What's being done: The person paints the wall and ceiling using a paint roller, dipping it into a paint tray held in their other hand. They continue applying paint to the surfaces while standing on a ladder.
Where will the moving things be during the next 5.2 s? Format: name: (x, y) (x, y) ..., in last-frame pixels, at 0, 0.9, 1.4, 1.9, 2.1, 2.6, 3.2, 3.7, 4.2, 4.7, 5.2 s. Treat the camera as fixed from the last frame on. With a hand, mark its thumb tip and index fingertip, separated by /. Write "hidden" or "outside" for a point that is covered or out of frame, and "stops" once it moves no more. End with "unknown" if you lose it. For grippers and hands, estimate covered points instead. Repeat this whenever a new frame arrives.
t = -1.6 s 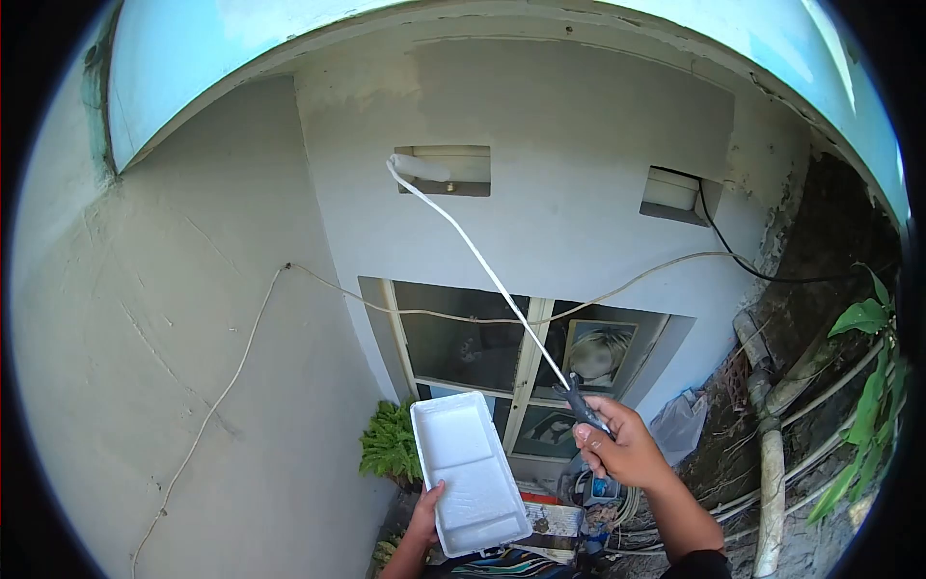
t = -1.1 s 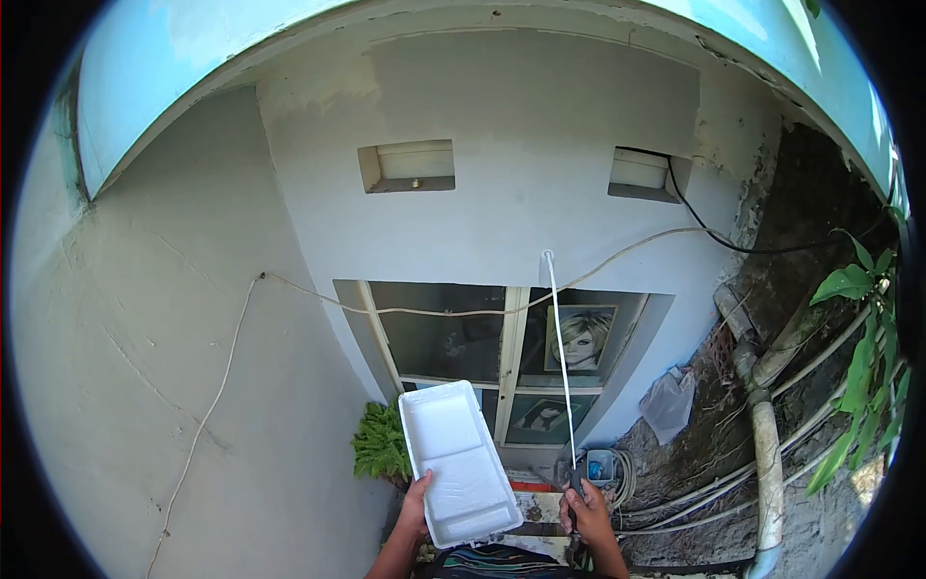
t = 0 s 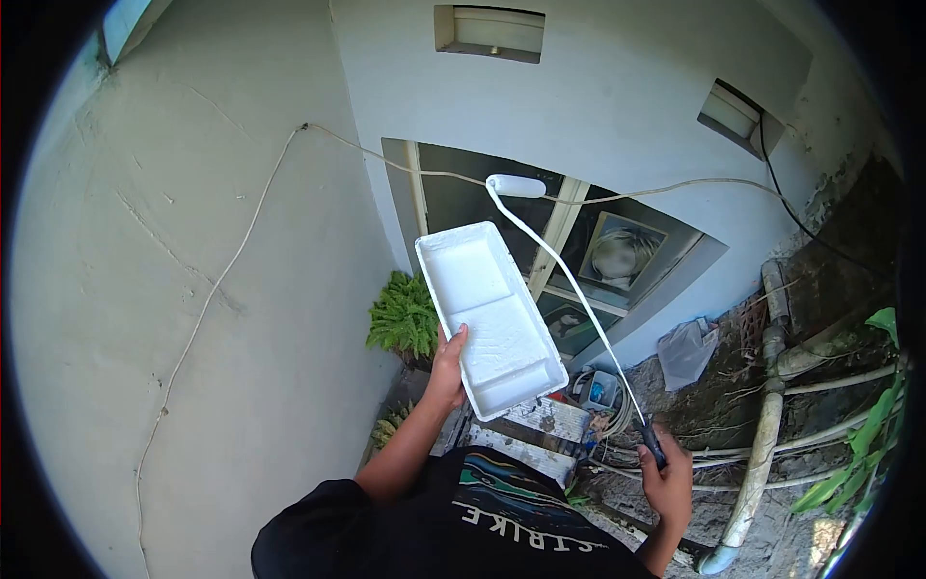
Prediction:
white plastic paint tray: (489, 318) (512, 324) (516, 324) (512, 320) (515, 321) (514, 319) (522, 321) (522, 325) (473, 316) (445, 289) (483, 292)
long-handled paint roller with black grip: (584, 304) (553, 362) (551, 366) (548, 363) (549, 364) (552, 365) (560, 361) (555, 367) (532, 312) (538, 278) (524, 339)
left hand: (464, 328)/(465, 316) (500, 346)/(484, 319) (507, 347)/(491, 320) (501, 343)/(484, 317) (504, 344)/(488, 317) (504, 338)/(484, 314) (510, 342)/(492, 314) (510, 340)/(496, 317) (460, 333)/(451, 315) (429, 309)/(417, 288) (468, 308)/(455, 285)
right hand: (644, 448)/(652, 428) (621, 466)/(626, 433) (608, 468)/(613, 432) (604, 467)/(608, 436) (604, 469)/(610, 439) (614, 479)/(621, 449) (613, 468)/(620, 439) (604, 471)/(612, 444) (583, 465)/(597, 432) (591, 450)/(600, 426) (591, 464)/(599, 439)

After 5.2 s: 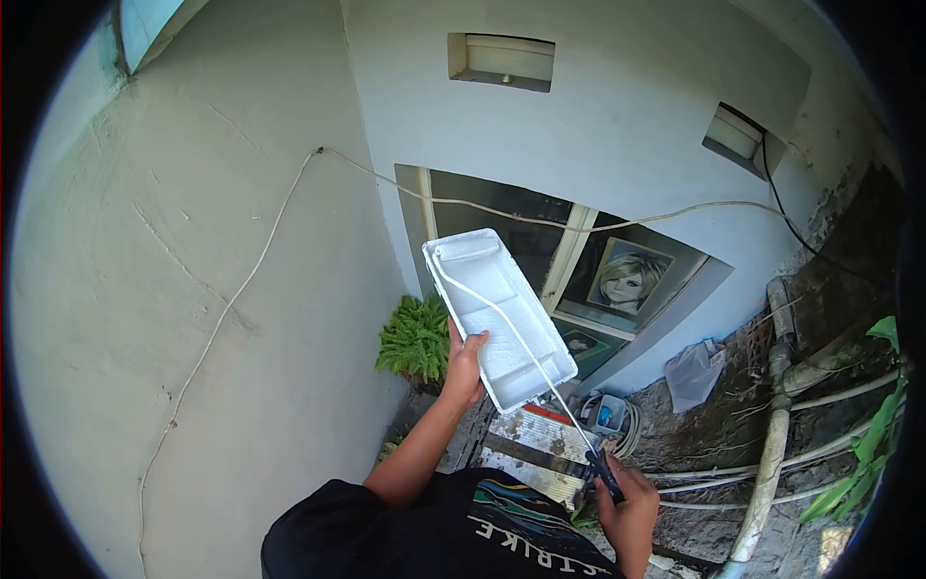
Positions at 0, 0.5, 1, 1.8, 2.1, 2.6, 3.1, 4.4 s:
white plastic paint tray: (498, 320) (520, 339) (482, 331) (500, 304) (511, 308) (510, 315) (531, 319) (509, 320)
long-handled paint roller with black grip: (538, 365) (570, 367) (578, 310) (608, 414) (614, 421) (604, 424) (608, 417) (583, 409)
left hand: (484, 335)/(471, 313) (504, 352)/(498, 330) (467, 348)/(459, 327) (468, 304)/(478, 295) (479, 305)/(486, 296) (484, 311)/(487, 302) (500, 312)/(509, 304) (478, 316)/(481, 308)
right hand: (602, 483)/(610, 459) (610, 487)/(620, 465) (602, 469)/(609, 447) (689, 530)/(698, 507) (700, 526)/(704, 500) (682, 527)/(685, 500) (676, 522)/(681, 496) (652, 515)/(659, 489)

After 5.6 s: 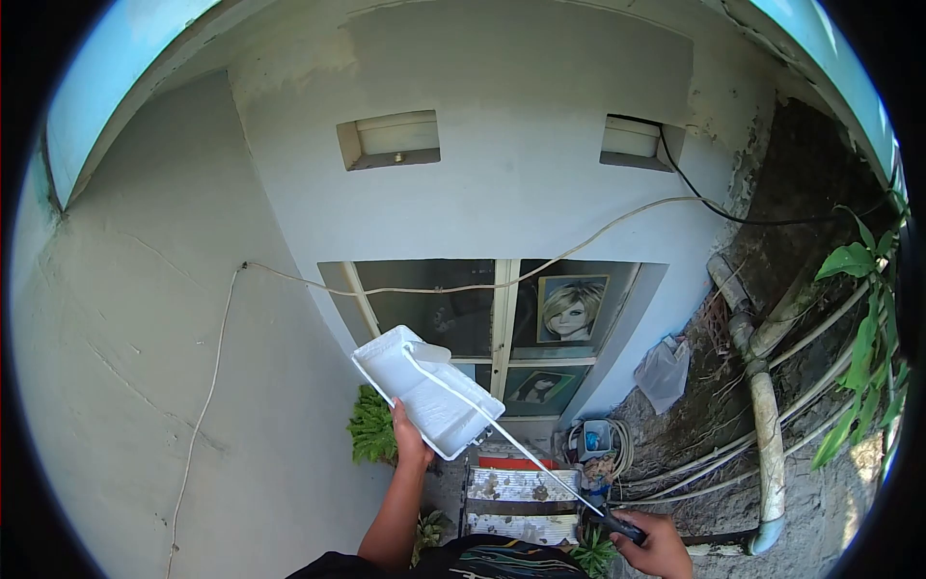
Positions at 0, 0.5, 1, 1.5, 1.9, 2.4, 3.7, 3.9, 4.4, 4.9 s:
white plastic paint tray: (427, 392) (455, 411) (476, 431) (501, 438) (497, 434) (488, 430) (367, 449) (361, 445) (353, 432) (347, 443)
long-handled paint roller with black grip: (521, 449) (581, 369) (626, 395) (617, 384) (609, 371) (623, 367) (515, 371) (503, 368) (484, 356) (410, 305)
left hand: (398, 400)/(413, 388) (422, 417)/(447, 406) (440, 436)/(463, 428) (467, 443)/(489, 434) (470, 440)/(486, 435) (453, 435)/(476, 427) (339, 464)/(359, 454) (334, 461)/(352, 451) (327, 446)/(345, 437) (323, 460)/(340, 450)
right hand: (623, 539)/(620, 507) (605, 514)/(600, 497) (616, 495)/(613, 481) (620, 494)/(613, 480) (616, 500)/(614, 482) (620, 495)/(617, 472) (551, 494)/(543, 492) (537, 490)/(528, 488) (512, 476)/(500, 484) (433, 415)/(429, 401)

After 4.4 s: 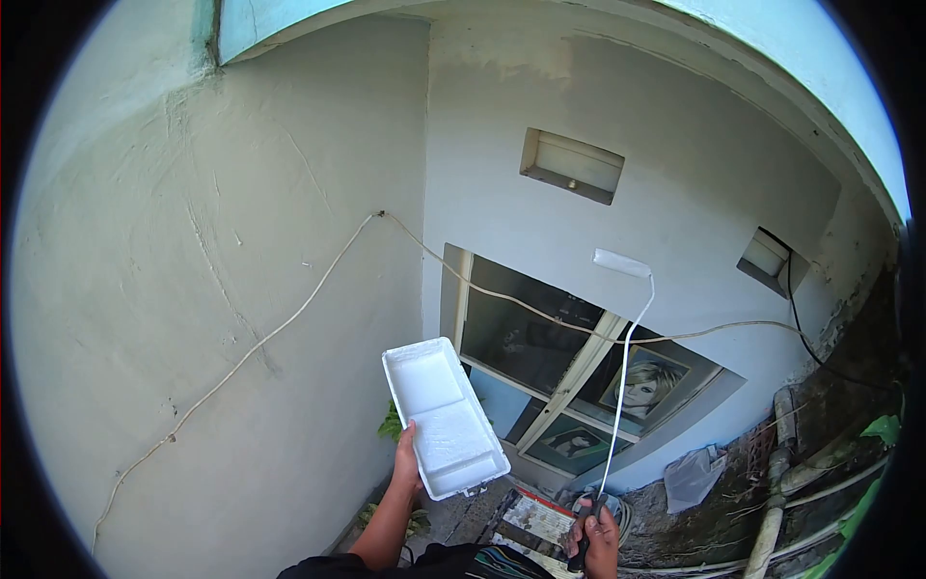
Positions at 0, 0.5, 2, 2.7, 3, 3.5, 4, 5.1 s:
white plastic paint tray: (443, 420) (428, 426) (463, 441) (468, 437) (456, 437) (429, 430) (424, 433) (428, 442)
long-handled paint roller with black grip: (619, 402) (575, 332) (609, 310) (621, 314) (600, 299) (571, 210) (539, 174) (528, 168)
left hand: (412, 422)/(429, 420) (398, 432)/(415, 429) (436, 448)/(445, 442) (440, 445)/(453, 440) (427, 444)/(440, 439) (402, 439)/(419, 433) (397, 442)/(415, 436) (400, 454)/(418, 451)
right hand: (596, 514)/(579, 518) (556, 437)/(551, 423) (601, 390)/(590, 381) (607, 398)/(602, 382) (581, 394)/(587, 375) (544, 285)/(552, 268) (511, 234)/(532, 213) (499, 223)/(523, 201)

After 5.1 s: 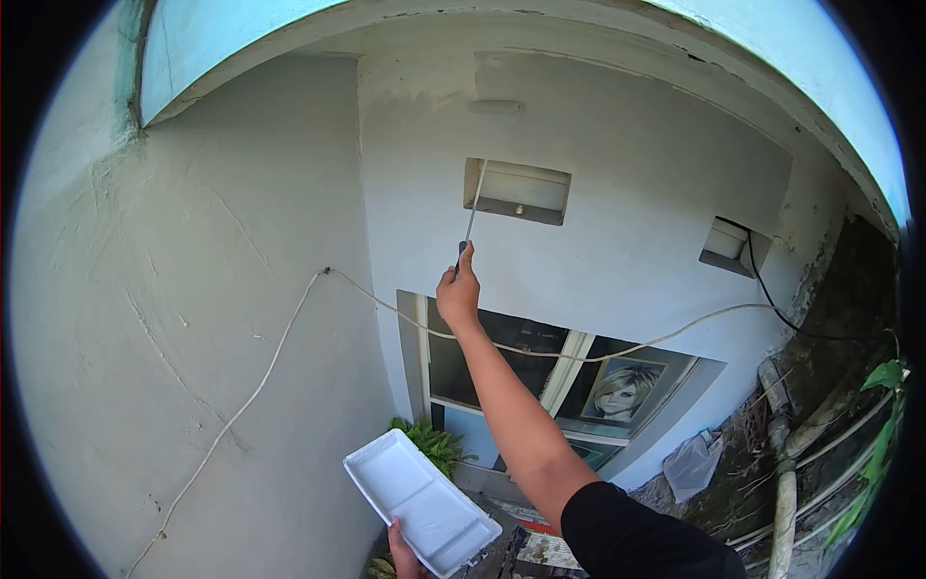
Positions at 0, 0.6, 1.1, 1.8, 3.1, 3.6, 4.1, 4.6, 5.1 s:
long-handled paint roller with black grip: (475, 204) (480, 204) (467, 168) (487, 210) (488, 170) (511, 205) (512, 224) (519, 209) (506, 164)
right hand: (453, 268)/(474, 240) (459, 262)/(478, 235) (437, 215)/(460, 190) (463, 270)/(481, 247) (465, 224)/(487, 201) (494, 262)/(513, 236) (491, 282)/(510, 259) (500, 268)/(516, 245) (486, 216)/(508, 193)

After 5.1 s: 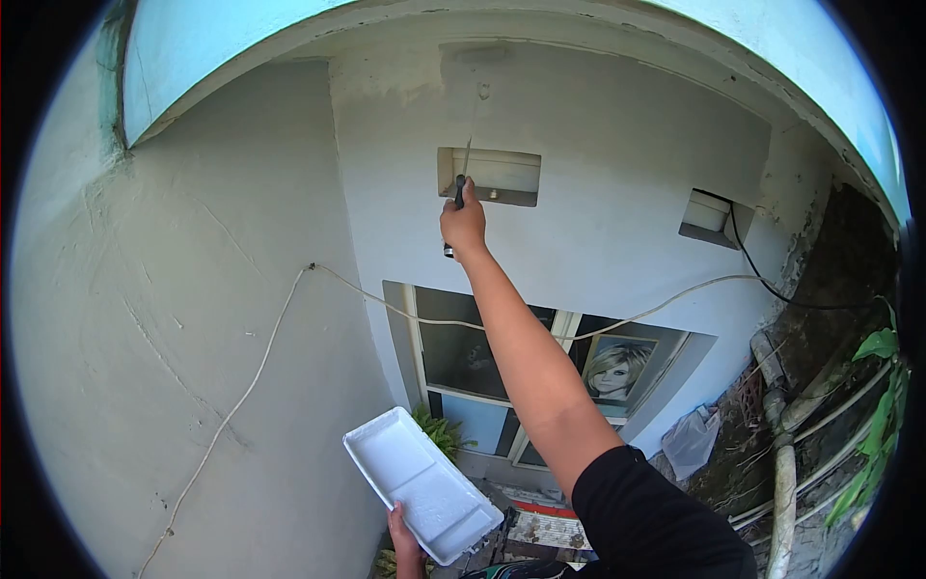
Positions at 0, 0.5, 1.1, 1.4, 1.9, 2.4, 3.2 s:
long-handled paint roller with black grip: (467, 151) (473, 160) (480, 187) (487, 182) (470, 146) (467, 158) (477, 166)
right hand: (450, 202)/(471, 178) (457, 217)/(476, 193) (469, 244)/(485, 216) (477, 241)/(493, 214) (448, 203)/(467, 182) (447, 214)/(467, 190) (459, 223)/(477, 199)

